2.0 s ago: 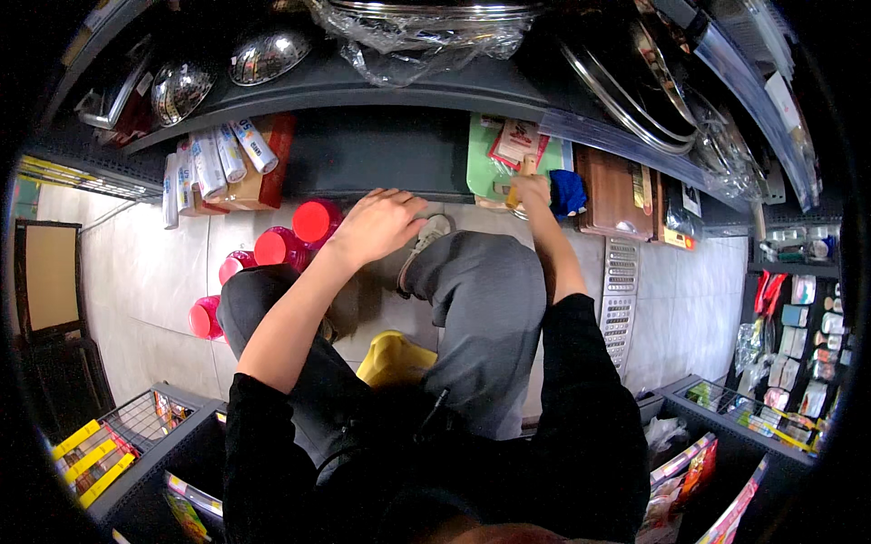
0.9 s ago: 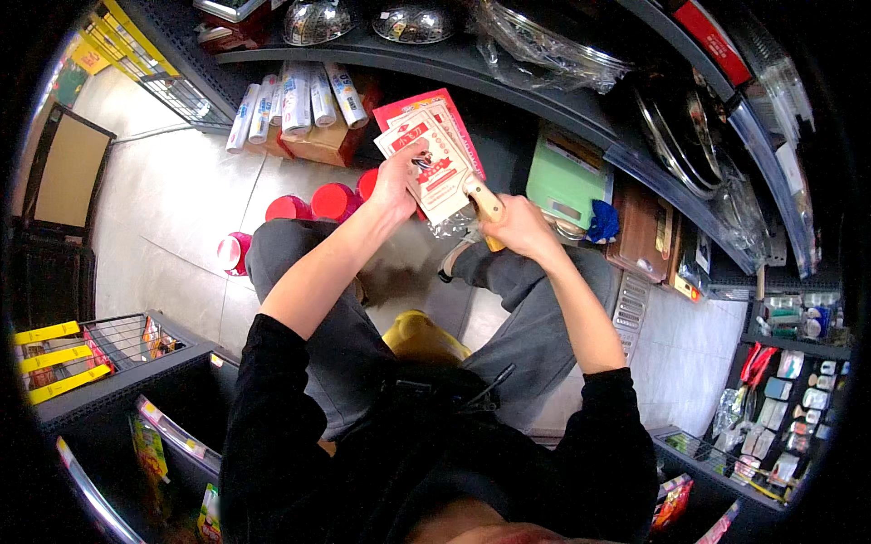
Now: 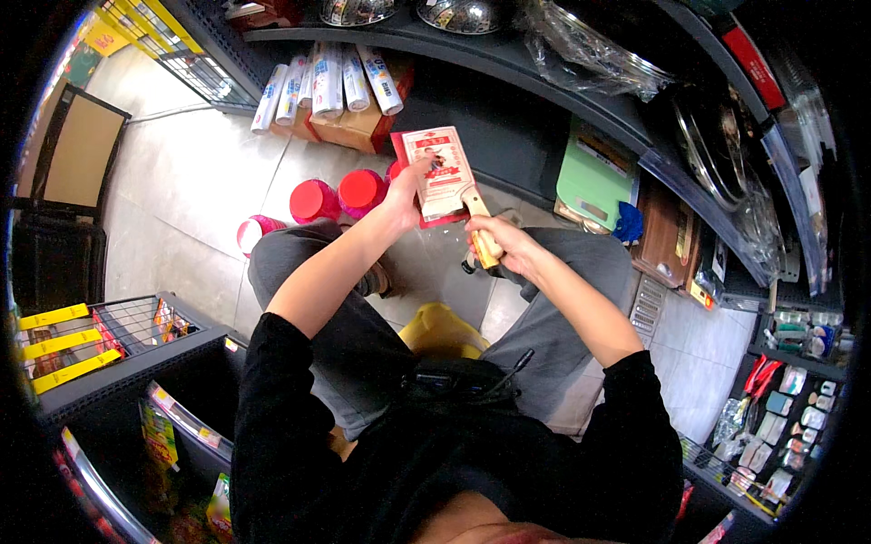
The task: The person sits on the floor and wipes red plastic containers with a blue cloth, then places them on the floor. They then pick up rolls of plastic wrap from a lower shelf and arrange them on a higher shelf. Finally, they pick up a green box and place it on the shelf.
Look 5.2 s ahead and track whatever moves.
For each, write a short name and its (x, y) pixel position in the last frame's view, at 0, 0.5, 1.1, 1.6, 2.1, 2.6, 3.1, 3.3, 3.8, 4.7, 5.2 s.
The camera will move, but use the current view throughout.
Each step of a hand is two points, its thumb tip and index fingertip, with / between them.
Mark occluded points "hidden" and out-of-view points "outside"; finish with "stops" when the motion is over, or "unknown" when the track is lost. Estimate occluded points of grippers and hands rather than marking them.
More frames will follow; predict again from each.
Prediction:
packaged cleavers with wooden handles: (440, 181) (453, 123) (432, 94) (427, 92) (428, 111) stops
pink jar with red lid: (396, 173) (396, 173) (396, 173) (396, 173) (377, 150) (446, 142) (453, 115) (454, 109) (470, 90) (421, 80) (421, 80)
pink jar with red lid: (362, 192) (362, 192) (362, 192) (362, 192) (362, 192) (362, 192) (362, 192) (362, 192) (364, 191) (401, 198) (465, 115)
left hand: (430, 153)/(448, 157) (454, 129)/(437, 111) (422, 207)/(425, 170) (425, 217)/(428, 184) (429, 228)/(422, 199) (445, 229)/(445, 198) (388, 190)/(394, 161) (366, 206)/(382, 166) (348, 208)/(365, 169) (323, 219)/(305, 178) (319, 220)/(308, 181)
right hand: (465, 225)/(466, 232) (466, 160)/(468, 164) (425, 110)/(431, 117) (429, 108)/(444, 110) (404, 195)/(411, 157) (457, 180)/(477, 143) (466, 139)/(486, 97) (474, 119)/(488, 84) (479, 81)/(496, 51) (401, 202)/(415, 163) (460, 110)/(489, 90)

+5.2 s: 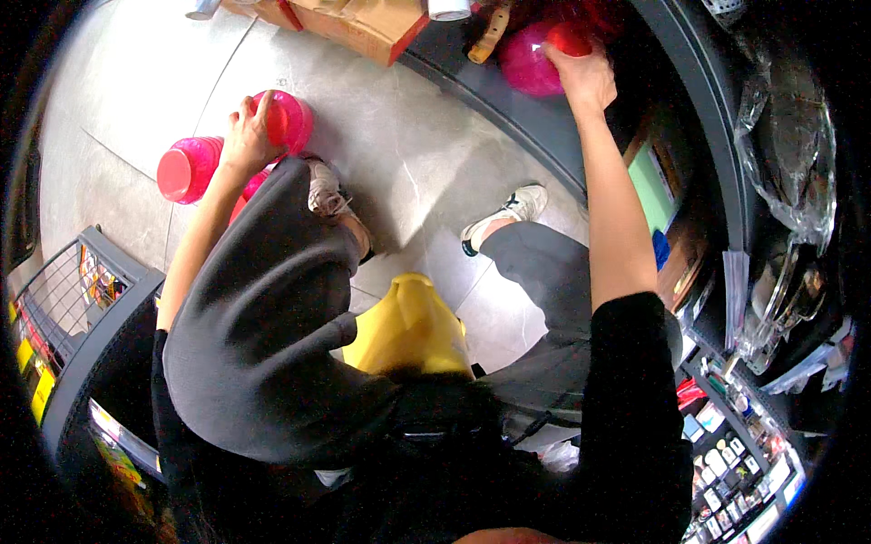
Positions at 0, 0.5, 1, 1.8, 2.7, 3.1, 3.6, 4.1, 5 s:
pink jar with red lid: (279, 124) (303, 127) (326, 122) (571, 164) (614, 81) (632, 71) (632, 71) (632, 71) hidden
pink jar with red lid: (248, 197) (248, 197) (248, 197) hidden (607, 146) (592, 109) (591, 97) (596, 94) (635, 113)
pink jar with red lid: (191, 169) (191, 169) (191, 169) (191, 169) (191, 169) (194, 172) (199, 177) (198, 172) (598, 175)
left hand: (278, 147)/(269, 89) (305, 157)/(309, 99) (247, 176)/(210, 153) (274, 207)/(275, 167) (590, 145)/(623, 115) (471, 158)/(505, 127) (211, 181)/(184, 135) (203, 173)/(164, 164) (578, 183)/(616, 135)
right hand: (541, 48)/(588, 40) (428, 118)/(465, 71) (315, 154)/(309, 98) (566, 167)/(602, 126) (614, 74)/(635, 64) (576, 109)/(616, 85) (592, 116)/(613, 74) (592, 116)/(619, 75) (600, 199)/(621, 153)

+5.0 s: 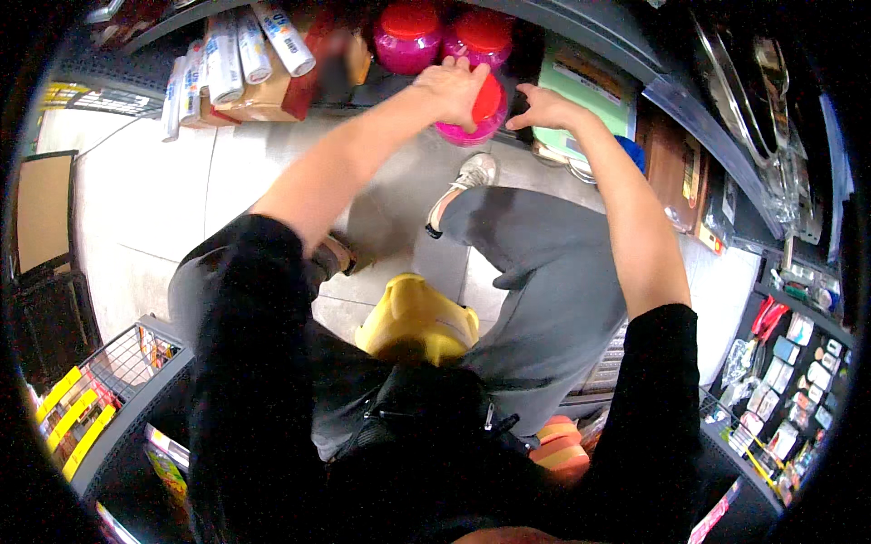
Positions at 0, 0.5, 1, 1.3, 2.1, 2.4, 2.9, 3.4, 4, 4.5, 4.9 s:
pink jar with red lid: (472, 109) (499, 100) (501, 100) (501, 100) (499, 96) (507, 93) (510, 78) (517, 76) stops
white roll of plastic wrap: (283, 38) (283, 38) (283, 38) (283, 38) (283, 38) (283, 38) (283, 38) (283, 38) (283, 38) (292, 34) (313, 51)
left hand: (467, 126)/(478, 70) (470, 77)/(476, 38) (451, 80)/(457, 39) (396, 43)/(415, 19) (489, 61)/(486, 17) (482, 61)/(468, 18) (400, 67)/(417, 24) (375, 119)/(380, 82) (295, 113)/(276, 108) (329, 48)/(279, 36) (299, 75)/(317, 73)
right hand: (507, 131)/(516, 84) (507, 120)/(524, 65) (513, 119)/(524, 65) (517, 120)/(522, 62) (514, 118)/(521, 66) (507, 110)/(530, 68) (500, 86)/(528, 72) (506, 103)/(516, 64) (378, 203)/(368, 154) (420, 165)/(418, 118) (534, 106)/(534, 96)

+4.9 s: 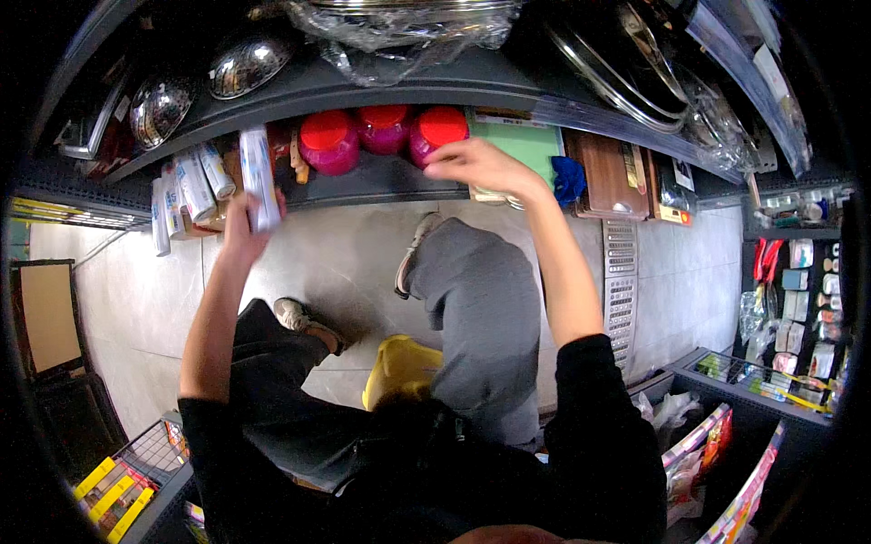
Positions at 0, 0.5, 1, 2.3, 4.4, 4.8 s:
blue cloth: (568, 180) (560, 179) (377, 222) (328, 285) (516, 171) (516, 171)
white roll of plastic wrap: (259, 177) (329, 231) (365, 253) (180, 273) (310, 212) (288, 209)
white roll of plastic wrap: (215, 170) (215, 170) (215, 170) hidden (214, 169) (278, 260)
left hand: (254, 196)/(268, 189) (334, 295)/(312, 262) (372, 301)/(346, 259) (223, 270)/(226, 246) (227, 165)/(231, 174) (299, 289)/(313, 266)
right hand: (438, 174)/(442, 161) (564, 178)/(574, 182) (389, 212)/(414, 163) (315, 241)/(300, 256) (342, 258)/(353, 237) (317, 264)/(315, 230)

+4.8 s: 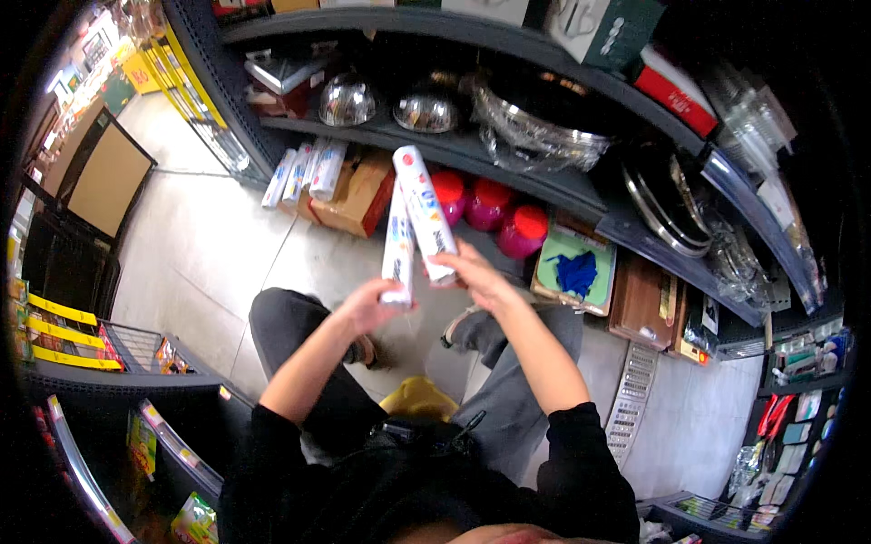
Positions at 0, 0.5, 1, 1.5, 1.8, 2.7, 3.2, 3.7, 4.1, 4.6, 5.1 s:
white roll of plastic wrap: (425, 215) (417, 203) (424, 226) (374, 254) (377, 287) hidden hidden hidden hidden hidden hidden
white roll of plastic wrap: (399, 245) (374, 221) (358, 222) (302, 202) (227, 158) hidden hidden hidden hidden hidden hidden
left hand: (397, 276)/(410, 269) (397, 280)/(404, 248) (393, 281)/(379, 254) (330, 241)/(328, 241) (263, 238)/(264, 236) unknown
right hand: (430, 258)/(432, 241) (405, 285)/(417, 241) (426, 304)/(428, 269) (397, 271)/(382, 283) (415, 300)/(416, 310) unknown

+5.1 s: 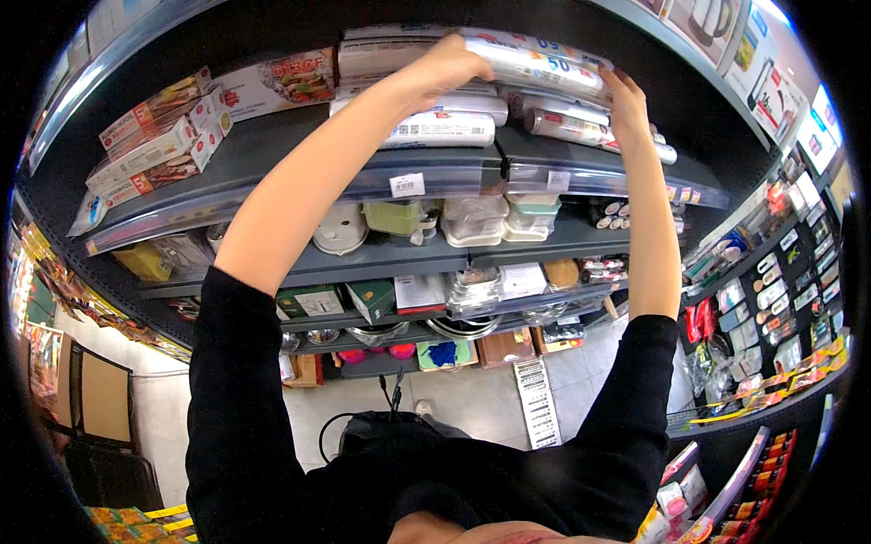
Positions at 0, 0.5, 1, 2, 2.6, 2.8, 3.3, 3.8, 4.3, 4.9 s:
white roll of plastic wrap: (536, 67) (552, 61) (532, 77) (543, 44) (535, 70) (538, 66) hidden hidden hidden hidden
white roll of plastic wrap: hidden hidden (418, 84) (418, 84) (420, 83) (424, 79) (398, 69) (400, 72) hidden hidden
left hand: (501, 75)/(493, 63) (519, 73)/(504, 54) (490, 63)/(478, 46) (367, 114)/(331, 95) (369, 79)/(356, 57) (381, 76)/(365, 61) (348, 65)/(341, 56) (339, 67)/(329, 67) (255, 402)/(250, 396) (247, 458)/(244, 458)
right hand: (600, 68)/(600, 67) (601, 69)/(599, 62) (544, 93)/(555, 69) (548, 62)/(549, 28) (517, 51)/(515, 30) (539, 71)/(540, 50) (455, 83)/(452, 46) (428, 84)/(427, 43) (422, 329)/(419, 323) (282, 396)/(280, 386)

